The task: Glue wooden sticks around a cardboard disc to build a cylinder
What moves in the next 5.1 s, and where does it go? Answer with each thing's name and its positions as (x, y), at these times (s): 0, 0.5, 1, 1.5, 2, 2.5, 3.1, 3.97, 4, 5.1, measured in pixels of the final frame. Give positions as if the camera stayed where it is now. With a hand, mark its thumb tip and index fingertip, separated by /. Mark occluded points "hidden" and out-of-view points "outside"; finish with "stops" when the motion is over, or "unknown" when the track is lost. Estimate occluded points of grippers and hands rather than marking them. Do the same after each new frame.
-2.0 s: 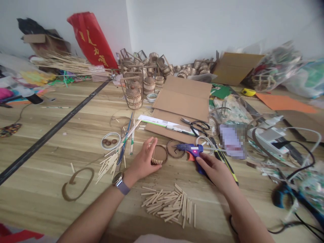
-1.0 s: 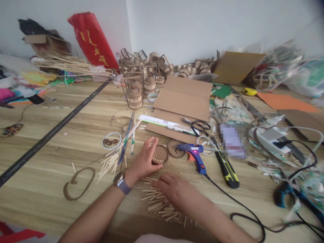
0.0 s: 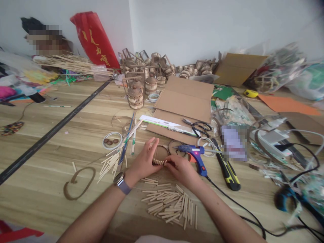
blue hot glue gun: (194, 152) (194, 152) (194, 152) (194, 152) (196, 152) (192, 163) (186, 168) stops
right hand: (167, 163)/(164, 165) (166, 164)/(164, 166) (168, 162)/(164, 159) (199, 155)/(201, 160) (194, 158)/(197, 161) (185, 169)/(189, 174) (182, 173)/(179, 172) (181, 175)/(181, 176) (181, 175)/(181, 176) (180, 175)/(179, 172)

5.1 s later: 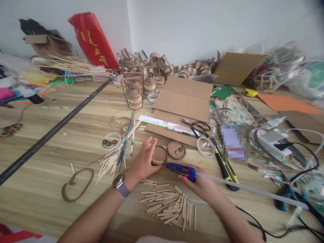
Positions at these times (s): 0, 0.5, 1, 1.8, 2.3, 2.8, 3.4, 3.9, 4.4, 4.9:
blue hot glue gun: (184, 171) (188, 164) (191, 152) stops
short wooden stick: hidden hidden hidden (158, 175) (166, 165) (164, 163) (163, 163) (163, 163) hidden hidden
right hand: (179, 175)/(178, 173) (182, 168)/(182, 167) (197, 158)/(197, 157) (166, 179)/(160, 179) (169, 166)/(166, 166) (167, 165)/(165, 166) (167, 164)/(165, 166) (166, 164)/(164, 165) (188, 156)/(186, 157) (191, 159)/(194, 162)

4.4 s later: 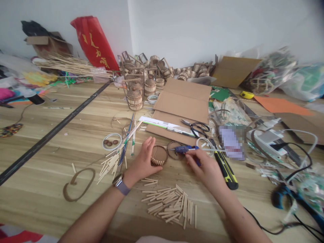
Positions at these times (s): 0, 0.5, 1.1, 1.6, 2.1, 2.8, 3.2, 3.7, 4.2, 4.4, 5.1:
blue hot glue gun: (188, 150) (190, 152) (197, 157) (191, 163) (189, 165) (187, 166) (186, 166) (185, 168) (183, 172) stops
left hand: (158, 166)/(154, 137) (159, 164)/(155, 138) (158, 163)/(155, 137) (159, 162)/(154, 137) (156, 164)/(157, 140) (158, 160)/(161, 160) (157, 163)/(160, 161) (156, 163)/(161, 152) (156, 163)/(160, 145) (156, 162)/(160, 144) (156, 162)/(158, 141)
right hand: (188, 155)/(186, 157) (190, 159)/(194, 163) (191, 163)/(190, 167) (185, 168)/(185, 171) (184, 171)/(182, 170) (183, 172)/(181, 172) (182, 173)/(180, 170) (180, 174)/(177, 172) (179, 176)/(178, 172) (178, 177)/(178, 176) (177, 176)/(180, 179)

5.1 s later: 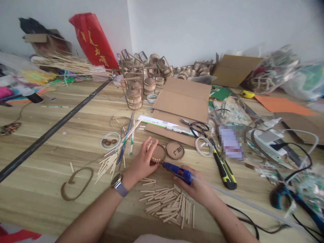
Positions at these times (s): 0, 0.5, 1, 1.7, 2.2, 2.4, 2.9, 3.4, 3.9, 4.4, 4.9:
blue hot glue gun: (179, 172) (179, 172) (179, 172) (191, 152) stops
short wooden stick: (149, 183) (149, 183) (149, 183) (149, 183) (153, 179) (155, 178) (160, 173) (162, 161) (161, 161) (161, 162) hidden
right hand: (176, 176)/(179, 178) (176, 176)/(179, 179) (176, 175)/(178, 179) (193, 158)/(193, 163) (146, 190)/(148, 194) (141, 190)/(142, 192) (164, 173)/(157, 176) (164, 161)/(162, 163) (163, 161)/(161, 163) (163, 161)/(162, 163) (176, 155)/(173, 153)

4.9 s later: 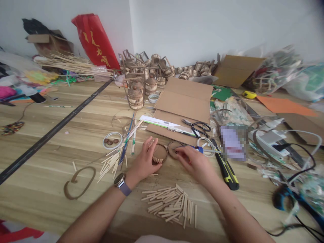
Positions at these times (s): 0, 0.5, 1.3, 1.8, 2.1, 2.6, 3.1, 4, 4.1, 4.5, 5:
blue hot glue gun: (194, 149) (192, 152) (186, 168) (184, 170) (183, 170) (182, 171) (182, 171) (187, 163) (188, 161) (191, 152) (191, 151)
right hand: (178, 155)/(175, 153) (193, 159)/(198, 166) (180, 173)/(180, 173) (178, 174)/(178, 175) (178, 174)/(178, 176) (178, 173)/(179, 177) (178, 174)/(179, 176) (180, 168)/(181, 169) unknown

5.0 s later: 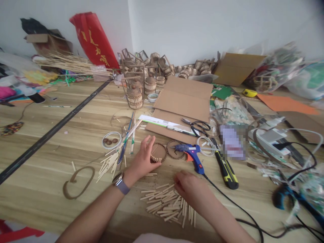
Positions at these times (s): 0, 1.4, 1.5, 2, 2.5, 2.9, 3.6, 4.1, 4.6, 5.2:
blue hot glue gun: (191, 151) (191, 151) (191, 151) (191, 151) (191, 151) (191, 151) (190, 151) (193, 156) (186, 164) (183, 166)
right hand: (180, 182)/(178, 186) (166, 161)/(161, 161) (165, 161)/(161, 161) (165, 160)/(162, 161) (164, 161)/(162, 163) (173, 157)/(168, 151) (190, 156)/(197, 163) (187, 161)/(186, 166) (181, 169)/(179, 169) (179, 171)/(175, 168)

